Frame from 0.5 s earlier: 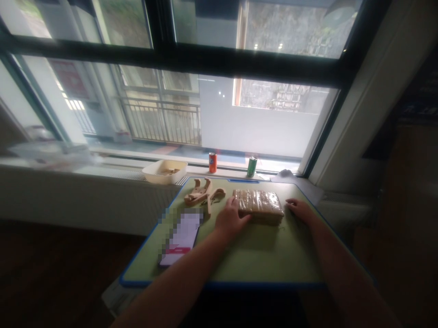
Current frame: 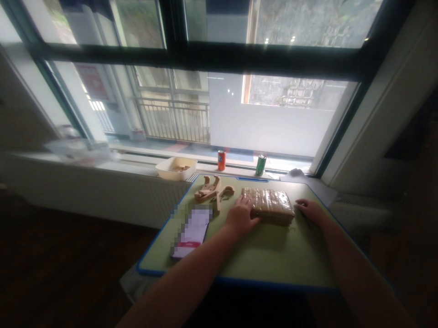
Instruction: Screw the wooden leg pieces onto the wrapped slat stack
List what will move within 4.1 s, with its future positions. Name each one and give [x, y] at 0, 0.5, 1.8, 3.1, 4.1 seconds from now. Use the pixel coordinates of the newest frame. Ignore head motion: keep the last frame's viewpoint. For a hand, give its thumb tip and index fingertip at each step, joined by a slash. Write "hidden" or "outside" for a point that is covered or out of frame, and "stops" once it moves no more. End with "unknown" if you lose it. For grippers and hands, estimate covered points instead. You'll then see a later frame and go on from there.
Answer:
plastic-wrapped wooden slat stack: [267, 204] [270, 211] [273, 216] stops
curved wooden leg piece: [225, 193] [225, 193] [225, 193] [236, 194] [251, 213]
left hand: [261, 219]/[257, 200] [261, 228]/[259, 208] [239, 206]/[236, 201] [236, 196]/[233, 195] [251, 211]/[251, 210]

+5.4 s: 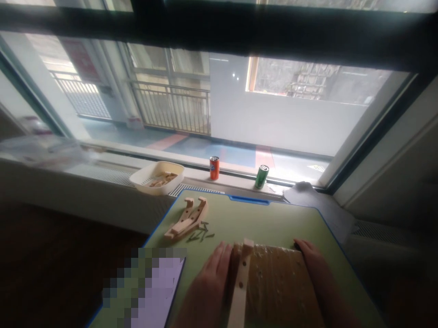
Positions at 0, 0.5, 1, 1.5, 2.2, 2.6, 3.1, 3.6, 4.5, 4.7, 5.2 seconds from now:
curved wooden leg piece: [241, 282] [241, 282] [241, 282] [241, 282] [242, 287] [248, 297] [253, 291] [257, 292] [251, 291] stops
black-handled screwdriver: hidden hidden [312, 250] [316, 242] [257, 241] [264, 250] [259, 246] [260, 248] [260, 246] [260, 247] [260, 250]
left hand: [215, 273]/[231, 244] [213, 232]/[219, 220] [216, 237]/[222, 240] [241, 243]/[242, 238] [243, 258]/[244, 254] [251, 260]/[252, 254] [245, 249]/[244, 246] [244, 249]/[245, 246] [248, 256]/[249, 251] [250, 264]/[252, 258] [250, 260]/[251, 258]

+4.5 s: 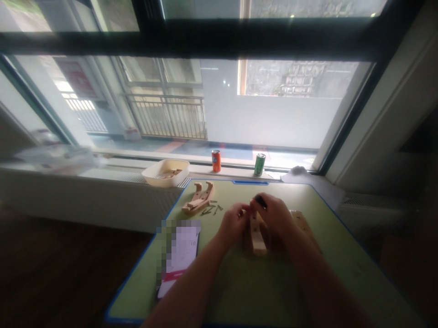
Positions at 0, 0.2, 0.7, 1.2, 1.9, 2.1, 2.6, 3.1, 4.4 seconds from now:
black-handled screwdriver: [261, 201] [261, 202] [260, 204] [269, 196] [268, 199] [268, 199] [266, 198] [264, 196] [261, 197]
right hand: [256, 203]/[256, 204] [255, 204]/[255, 204] [255, 204]/[253, 201] [267, 193]/[267, 192] [267, 194]/[267, 194] [266, 195]/[267, 197] [265, 192]/[269, 195] [260, 192]/[261, 192] [265, 192]/[259, 186]

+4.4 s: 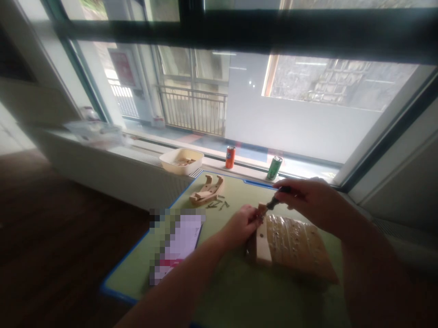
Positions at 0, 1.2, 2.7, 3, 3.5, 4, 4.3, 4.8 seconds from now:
black-handled screwdriver: [276, 200] [272, 200] [269, 194] [268, 198] [273, 200] stops
left hand: [262, 220]/[263, 220] [264, 220]/[262, 220] [266, 223]/[267, 222] [265, 224]/[267, 222] [265, 224]/[266, 223] [258, 218]/[266, 213] [251, 195]/[256, 190] [264, 208]/[263, 202]
right hand: [281, 195]/[274, 188] [274, 192]/[268, 185] [274, 188]/[263, 175] [268, 189]/[269, 185] [278, 194]/[269, 182] stops

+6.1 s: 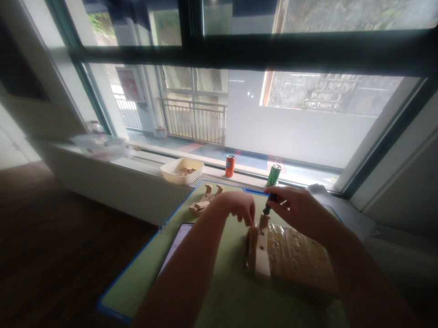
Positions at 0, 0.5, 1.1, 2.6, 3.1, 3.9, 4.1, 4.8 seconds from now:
black-handled screwdriver: [268, 207] [269, 209] [272, 209] [283, 209] [271, 207] [268, 207] [270, 207] [268, 211]
left hand: [252, 228]/[253, 226] [254, 226]/[255, 223] [264, 222]/[267, 220] [265, 232]/[263, 236] [263, 233]/[260, 239] stops
right hand: [274, 203]/[263, 192] [275, 203]/[264, 192] [278, 203]/[266, 194] [288, 199]/[282, 197] [276, 201]/[267, 194] [272, 201]/[262, 187] [275, 200]/[264, 189] [271, 204]/[263, 193]

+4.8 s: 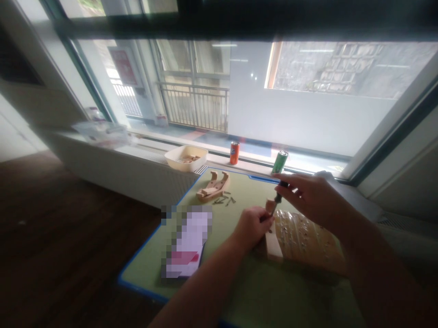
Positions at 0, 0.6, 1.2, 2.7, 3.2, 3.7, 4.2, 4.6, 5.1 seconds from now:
right hand: [282, 190]/[273, 178] [285, 191]/[277, 183] [286, 186]/[277, 174] [282, 189]/[293, 198] [287, 191]/[294, 197] [288, 190]/[294, 194] [282, 193]/[287, 193] [289, 186]/[281, 176] [283, 186]/[284, 186]

